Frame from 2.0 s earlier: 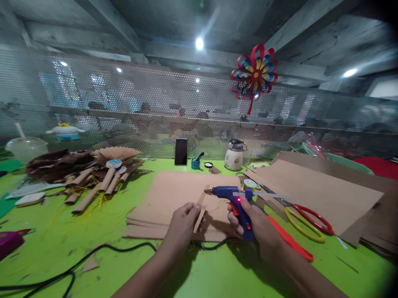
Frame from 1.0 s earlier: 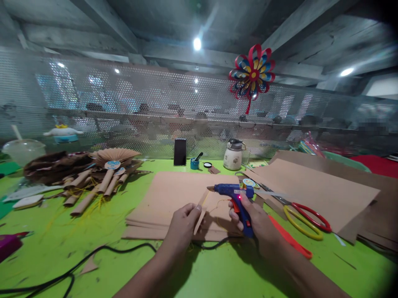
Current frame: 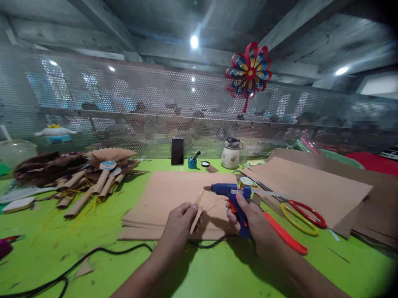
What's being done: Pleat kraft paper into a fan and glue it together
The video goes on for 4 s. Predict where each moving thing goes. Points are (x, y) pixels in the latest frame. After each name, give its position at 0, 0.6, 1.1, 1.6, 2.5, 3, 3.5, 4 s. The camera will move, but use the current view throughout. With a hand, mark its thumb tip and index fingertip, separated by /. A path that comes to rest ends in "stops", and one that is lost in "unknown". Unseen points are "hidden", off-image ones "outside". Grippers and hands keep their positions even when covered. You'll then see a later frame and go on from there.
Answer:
blue hot glue gun: (231, 192) (233, 191) (231, 193) (234, 191) (234, 191) (223, 205) (236, 192) (223, 212)
right hand: (237, 194)/(227, 208) (237, 193)/(228, 206) (236, 195)/(227, 209) (238, 194)/(229, 206) (235, 196)/(229, 208) (226, 214)/(223, 227) (235, 203)/(231, 213) (223, 226)/(224, 229)

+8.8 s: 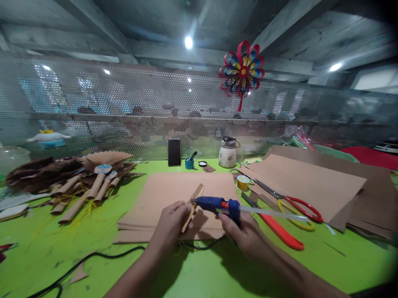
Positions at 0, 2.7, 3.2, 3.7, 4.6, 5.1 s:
blue hot glue gun: (218, 205) hidden (244, 197) (232, 208) (233, 204) (238, 199)
pleated kraft paper strip: (192, 209) (202, 219) (203, 216) (199, 213) stops
left hand: (193, 208)/(193, 217) (207, 216)/(206, 223) (209, 218)/(212, 228) (205, 214)/(209, 223) (208, 211)/(205, 223) (207, 213)/(209, 221)

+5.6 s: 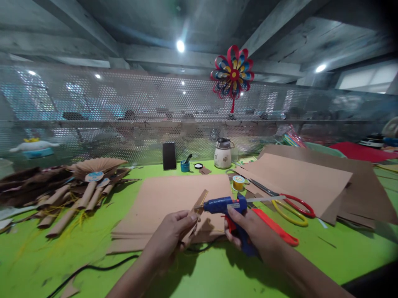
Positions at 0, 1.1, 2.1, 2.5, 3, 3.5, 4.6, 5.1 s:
blue hot glue gun: (227, 207) (229, 203) (201, 176) (196, 179) (197, 186) stops
left hand: (202, 216)/(202, 223) (204, 217)/(204, 224) (199, 213)/(194, 221) (208, 223)/(201, 233) (204, 221)/(200, 229) (204, 223)/(202, 233) (202, 225)/(199, 233) unknown
right hand: (229, 206)/(229, 228) (233, 201)/(232, 221) (207, 181)/(204, 176) (198, 187)/(200, 175) (217, 183)/(212, 176) (213, 209)/(212, 213) (213, 210)/(212, 202) (213, 208)/(210, 180)

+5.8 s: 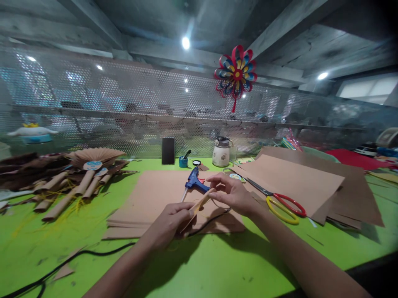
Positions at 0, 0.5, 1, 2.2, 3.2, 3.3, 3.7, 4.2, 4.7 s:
pleated kraft paper strip: (195, 209) (195, 210) (196, 213) (199, 217) (199, 215) (200, 214) (192, 192) (187, 185) (190, 196)
left hand: (196, 213)/(194, 227) (196, 209)/(196, 221) (204, 211)/(199, 218) (203, 215)/(196, 224) (199, 217)/(198, 225) (199, 217)/(198, 225) (186, 192)/(178, 179) (199, 200)/(204, 195) (193, 196)/(200, 187)
right hand: (210, 195)/(206, 182) (209, 195)/(207, 185) (206, 197)/(204, 189) (202, 216)/(196, 199) (208, 212)/(207, 211) (208, 211)/(208, 211) (211, 194)/(206, 193) (207, 195)/(205, 188) (195, 221)/(199, 217)

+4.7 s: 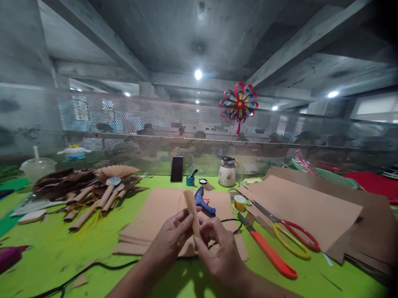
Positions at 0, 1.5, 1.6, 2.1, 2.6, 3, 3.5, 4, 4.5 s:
blue hot glue gun: (201, 200) (201, 200) (201, 200) (201, 200) (201, 200) (197, 199) (215, 187) (224, 205) (221, 207)
pleated kraft paper strip: (193, 216) (196, 227) (195, 228) (194, 227) (180, 210) (182, 212) (182, 213) (187, 217) (192, 222)
left hand: (196, 217)/(203, 208) (198, 227)/(204, 221) (199, 228)/(206, 222) (197, 228)/(203, 222) (181, 214)/(184, 208) (185, 215)/(187, 212) (185, 212)/(188, 214) (189, 214)/(192, 218) (194, 220)/(197, 224)
right hand: (197, 241)/(200, 238) (207, 225)/(201, 219) (209, 223)/(202, 215) (209, 225)/(200, 215) (223, 203)/(219, 204) (203, 211)/(202, 201) (219, 197)/(217, 193) (231, 216)/(229, 215) (227, 226)/(225, 224)

